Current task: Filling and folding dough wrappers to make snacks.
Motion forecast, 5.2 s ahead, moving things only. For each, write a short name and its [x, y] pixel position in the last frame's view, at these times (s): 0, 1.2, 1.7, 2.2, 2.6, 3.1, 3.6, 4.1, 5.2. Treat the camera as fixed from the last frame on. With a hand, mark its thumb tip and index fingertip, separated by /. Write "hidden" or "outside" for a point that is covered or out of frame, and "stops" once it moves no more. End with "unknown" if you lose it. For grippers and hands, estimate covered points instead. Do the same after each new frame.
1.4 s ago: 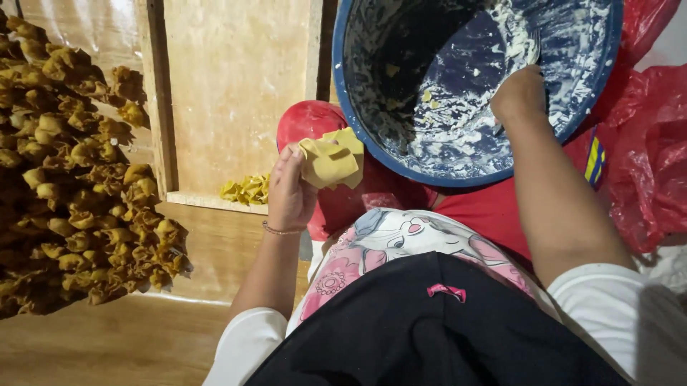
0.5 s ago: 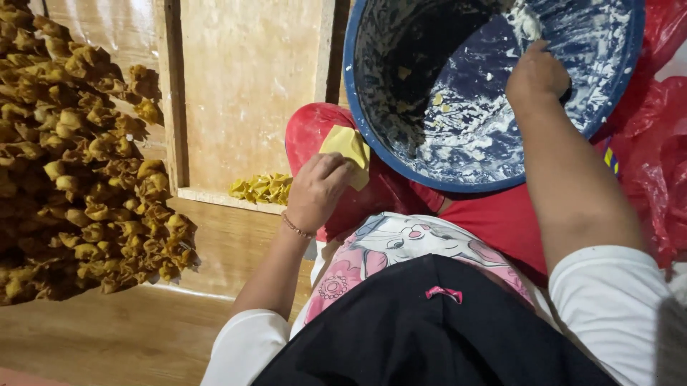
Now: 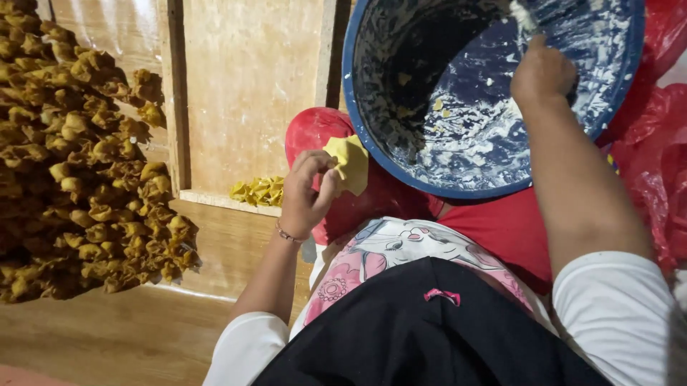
metal fork: [532, 34] [355, 146] [353, 154] [380, 132] [533, 111] [517, 119] [491, 111] [470, 111] [402, 143]
stack of yellow dough wrappers: [346, 164] [342, 171] [330, 169] [342, 170] stops
yellow dough wrapper: hidden hidden [316, 185] [287, 175] [315, 165] [323, 165] [331, 161] [329, 162] [378, 130]
left hand: [333, 168]/[335, 168] [337, 164]/[343, 161] [310, 183]/[326, 198] [260, 171]/[274, 157] [300, 161]/[304, 156] [305, 157]/[313, 153] [314, 152]/[324, 149] [312, 155]/[320, 152] [341, 117]/[367, 107]
right hand: [535, 68]/[545, 35] [343, 173]/[347, 166] [336, 176]/[338, 178] [395, 159]/[390, 141] [555, 128]/[553, 125] [537, 118]/[534, 118] [506, 108]/[500, 114] [502, 120]/[481, 112] [413, 146]/[409, 144]

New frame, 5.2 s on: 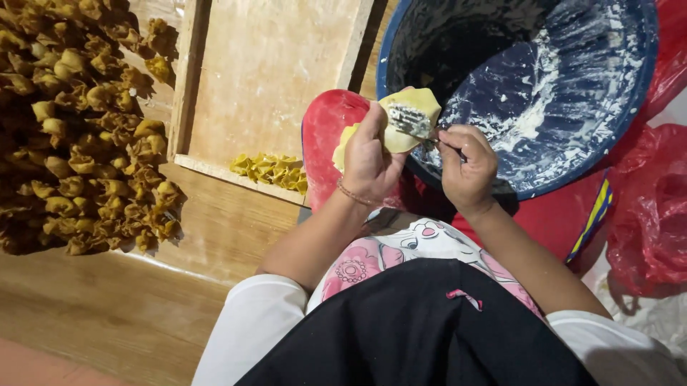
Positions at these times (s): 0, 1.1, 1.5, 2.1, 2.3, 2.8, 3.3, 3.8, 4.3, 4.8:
metal fork: [432, 132] [430, 127] [444, 127] [481, 117] [467, 123] [457, 109] stops
yellow dough wrapper: [408, 118] [392, 115] [375, 107] [420, 124] [423, 132] [415, 129] [404, 139] [270, 141] [252, 139] [236, 136]
left hand: [375, 98]/[401, 94] [360, 100]/[384, 101] [343, 94]/[368, 91] [404, 149]/[402, 110] [404, 134]/[409, 122] [403, 128]/[404, 122] [405, 150]/[407, 141] [271, 142]/[269, 144] [296, 164]/[301, 167] [239, 139]/[236, 138]
right hand: [442, 137]/[439, 134] [445, 133]/[439, 129] [459, 138]/[452, 134] [440, 123]/[445, 122] [428, 130]/[435, 126] [425, 125]/[436, 110] [420, 129]/[434, 116] [440, 118]/[445, 114] stops

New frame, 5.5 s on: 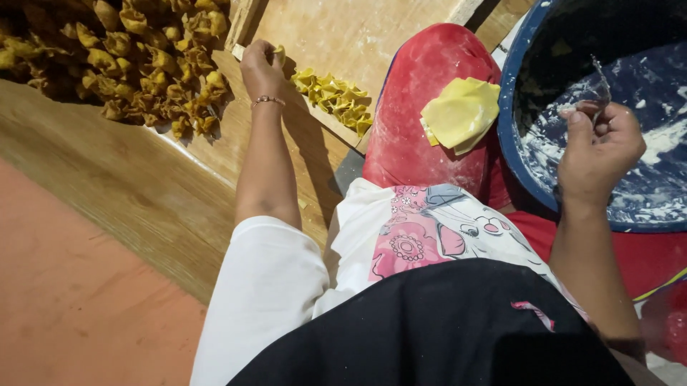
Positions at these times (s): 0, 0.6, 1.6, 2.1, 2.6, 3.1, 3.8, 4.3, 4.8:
metal fork: [600, 99] [599, 99] [578, 104] [567, 105] [614, 121] [640, 102] [662, 107] [686, 124] [656, 133]
stack of yellow dough wrappers: [460, 114] [460, 114] [485, 117] [527, 106] [599, 109] [654, 111] [676, 124] [653, 123] [656, 130]
left hand: [280, 54]/[277, 58] [360, 112]/[365, 111] [452, 162]/[479, 127] [470, 111]/[497, 99] [555, 82]/[556, 74] [593, 104]/[595, 115] [595, 110]/[614, 104] [565, 94]/[560, 101] [584, 99]/[597, 86]
right hand: [578, 110]/[581, 106] [575, 110]/[578, 107] [567, 122]/[571, 113] [564, 117]/[564, 108] [574, 120]/[602, 109] [596, 118]/[601, 124] [601, 120]/[610, 135] [652, 115]/[645, 123] [628, 123]/[619, 137]

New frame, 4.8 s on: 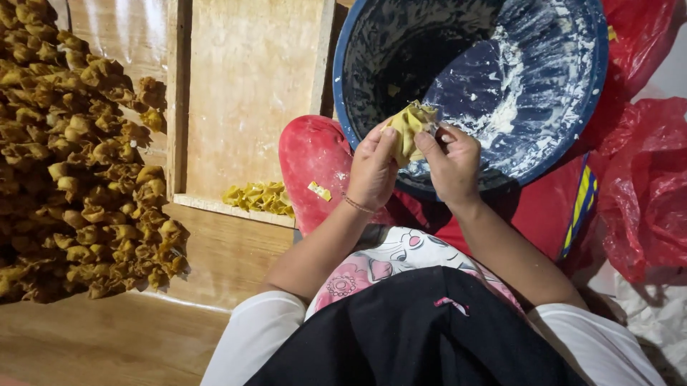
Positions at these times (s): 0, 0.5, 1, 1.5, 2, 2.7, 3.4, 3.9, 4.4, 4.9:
metal fork: [435, 127] [427, 127] [453, 122] [419, 134] [411, 129] [405, 134] [361, 167] [390, 148] [349, 165] [524, 103]
stack of yellow dough wrappers: [409, 131] [406, 134] [410, 151] [328, 176] [273, 191] [265, 186] [280, 162] stops
yellow dough wrapper: hidden hidden hidden hidden hidden hidden [340, 169] [350, 168] [295, 158] [350, 180]
left hand: [392, 126]/[398, 113] [392, 126]/[404, 126] [402, 130]/[408, 130] [346, 151]/[348, 150] [305, 175]/[297, 160] [332, 197]/[331, 192] [344, 176]/[347, 174] [316, 171]/[320, 172] [271, 163]/[278, 156] [336, 181]/[332, 194]
right hand: [415, 129]/[417, 140] [412, 137]/[407, 126] [422, 141]/[444, 116] [403, 143]/[409, 138] [404, 143]/[404, 142] [401, 146]/[400, 145] [355, 180]/[357, 176] [378, 166]/[379, 165] [357, 179]/[350, 171] [550, 113]/[535, 115]

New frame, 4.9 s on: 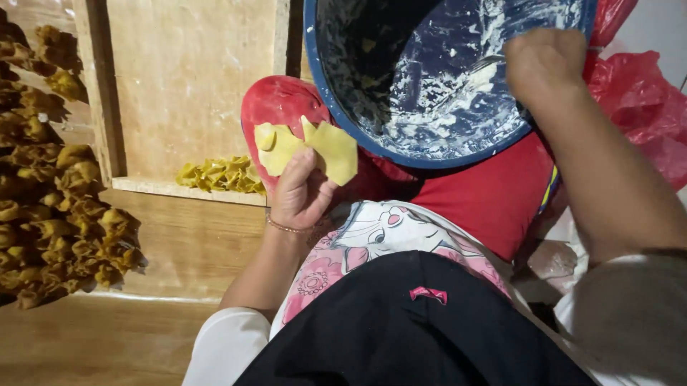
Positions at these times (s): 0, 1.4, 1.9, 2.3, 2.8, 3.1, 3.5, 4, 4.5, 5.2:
metal fork: [507, 59] [468, 96] [462, 69] [422, 70] [405, 74] [414, 88] [393, 87] [381, 99] [393, 89] [441, 90]
yellow dough wrapper: [332, 151] [341, 145] [341, 144] [342, 143] [340, 138] [331, 120] [349, 91] [353, 98] [330, 93] [372, 97]
left hand: [317, 154]/[312, 169] [324, 143]/[327, 142] [326, 141]/[329, 142] [324, 139]/[334, 130] [321, 137]/[332, 126] [317, 123]/[321, 121] [332, 85]/[340, 95] [324, 101]/[339, 111] [302, 93]/[320, 93] [369, 135]/[351, 86]
right hand: [533, 70]/[516, 72] [487, 100]/[476, 108] [477, 72]/[465, 74] [445, 75]/[429, 75] [429, 91]/[404, 85] [426, 87]/[419, 91] [404, 94]/[397, 89] [395, 101]/[390, 100] [414, 96]/[405, 98] [400, 96]/[406, 98]

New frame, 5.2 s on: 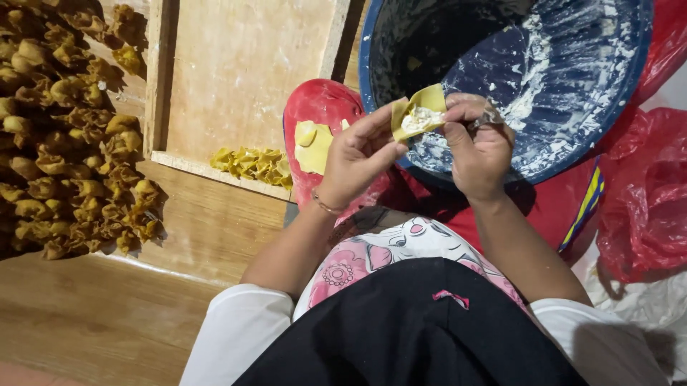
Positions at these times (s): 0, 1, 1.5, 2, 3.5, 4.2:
metal fork: [485, 118] [473, 116] [471, 119] [474, 121] [466, 106] [444, 99]
yellow dough wrapper: [419, 114] [409, 125] [394, 139] [201, 136] [199, 153] [201, 150]
left hand: [410, 148]/[401, 101] [405, 125]/[402, 119] [392, 143]/[401, 135] [207, 135]/[207, 131] [201, 152]/[193, 140] [313, 138]/[305, 130]
right hand: [445, 117]/[450, 119] [431, 119]/[438, 111] [430, 124]/[442, 116] [443, 114]/[447, 111] [440, 116]/[442, 103] [447, 115]/[448, 101]

